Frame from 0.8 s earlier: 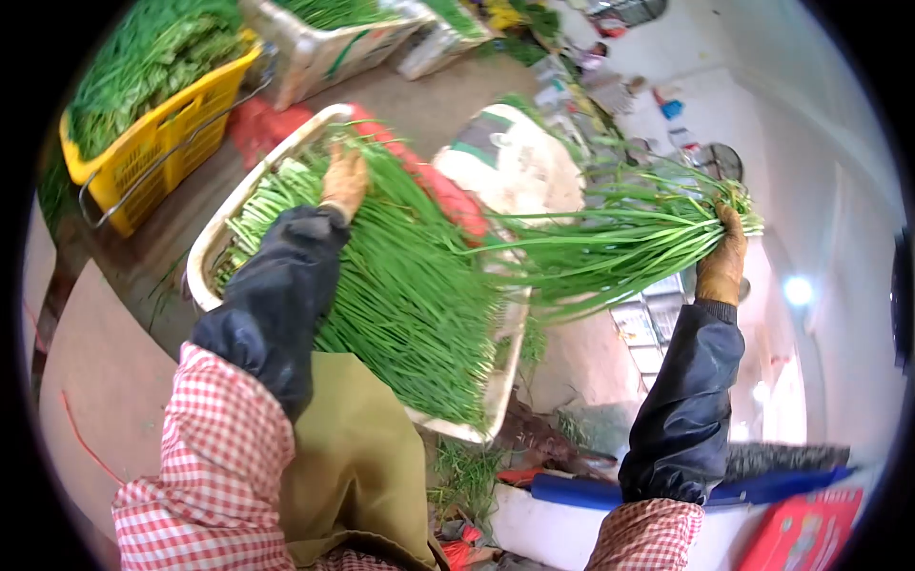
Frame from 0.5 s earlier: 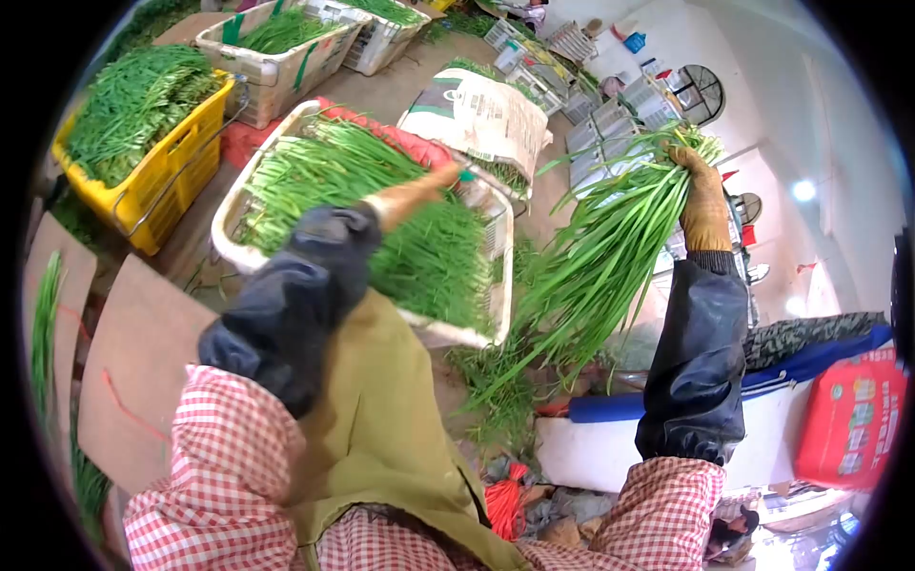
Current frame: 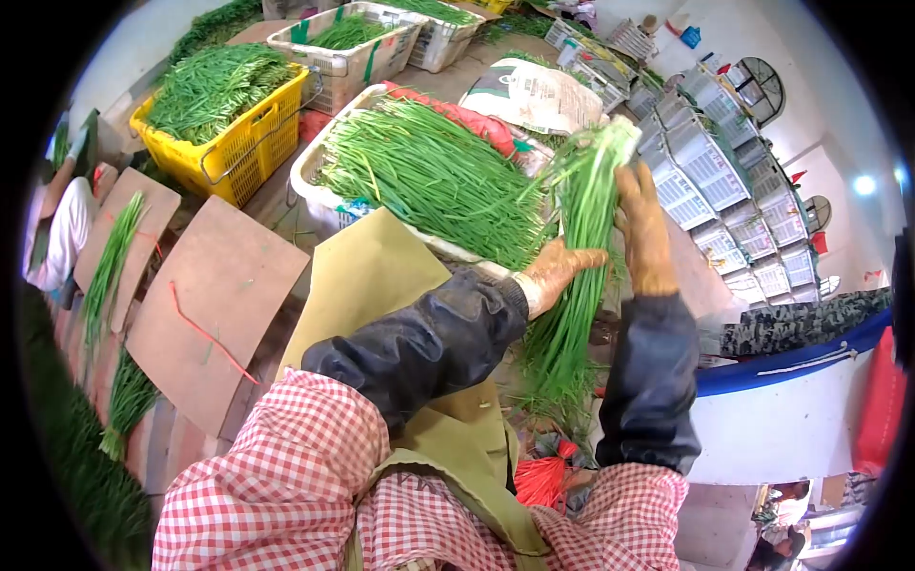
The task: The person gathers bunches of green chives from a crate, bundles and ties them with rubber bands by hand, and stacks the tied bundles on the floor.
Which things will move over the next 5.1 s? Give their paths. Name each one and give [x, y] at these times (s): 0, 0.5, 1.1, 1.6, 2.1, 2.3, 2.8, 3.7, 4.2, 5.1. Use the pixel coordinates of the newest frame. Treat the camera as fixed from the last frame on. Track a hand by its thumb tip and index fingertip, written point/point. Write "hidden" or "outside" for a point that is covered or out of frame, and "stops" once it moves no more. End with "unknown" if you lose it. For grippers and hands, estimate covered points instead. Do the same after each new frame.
bunch of green chives: [579, 250] [516, 309] [584, 357] [515, 354] [620, 284] [615, 313] [434, 343] [453, 342] [440, 335] [460, 332]
left hand: [605, 254]/[606, 242] [546, 327]/[533, 334] [600, 372]/[600, 390] [475, 365]/[454, 369] [584, 279]/[579, 256] [582, 282]/[616, 267] [341, 373]/[393, 328] [367, 351]/[417, 335] [367, 343]/[415, 327] [382, 341]/[424, 314]
right hand: [615, 181]/[638, 169] [509, 344]/[508, 342] [623, 359]/[605, 321] [592, 346]/[585, 340] [529, 392]/[515, 383] [607, 369]/[582, 326] [582, 335]/[579, 345] [572, 371]/[574, 368] [529, 299]/[531, 309] [557, 307]/[551, 302]

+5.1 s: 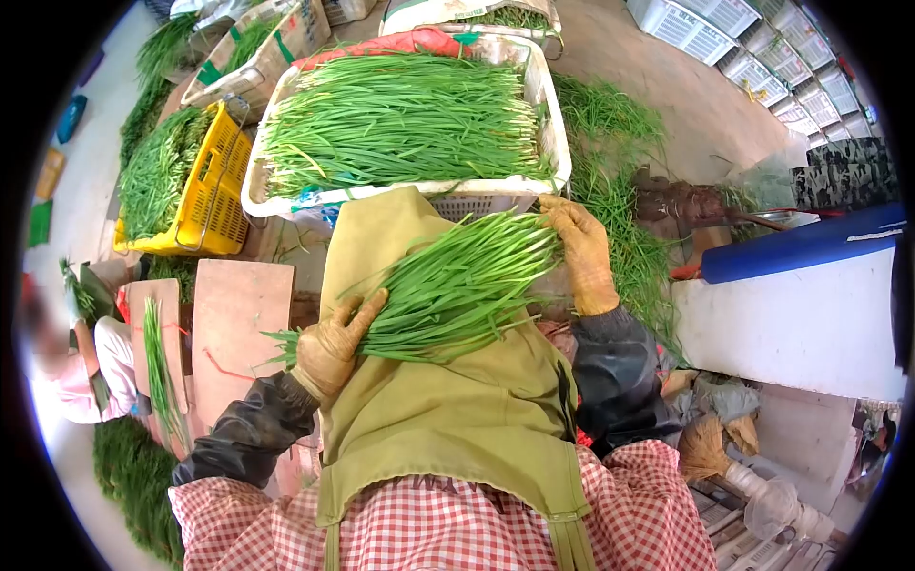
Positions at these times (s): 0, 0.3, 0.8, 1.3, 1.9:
right hand: [554, 212]/[545, 208] [622, 208]/[624, 204] [545, 260]/[534, 239] [544, 222]/[533, 204] [570, 271]/[553, 271]

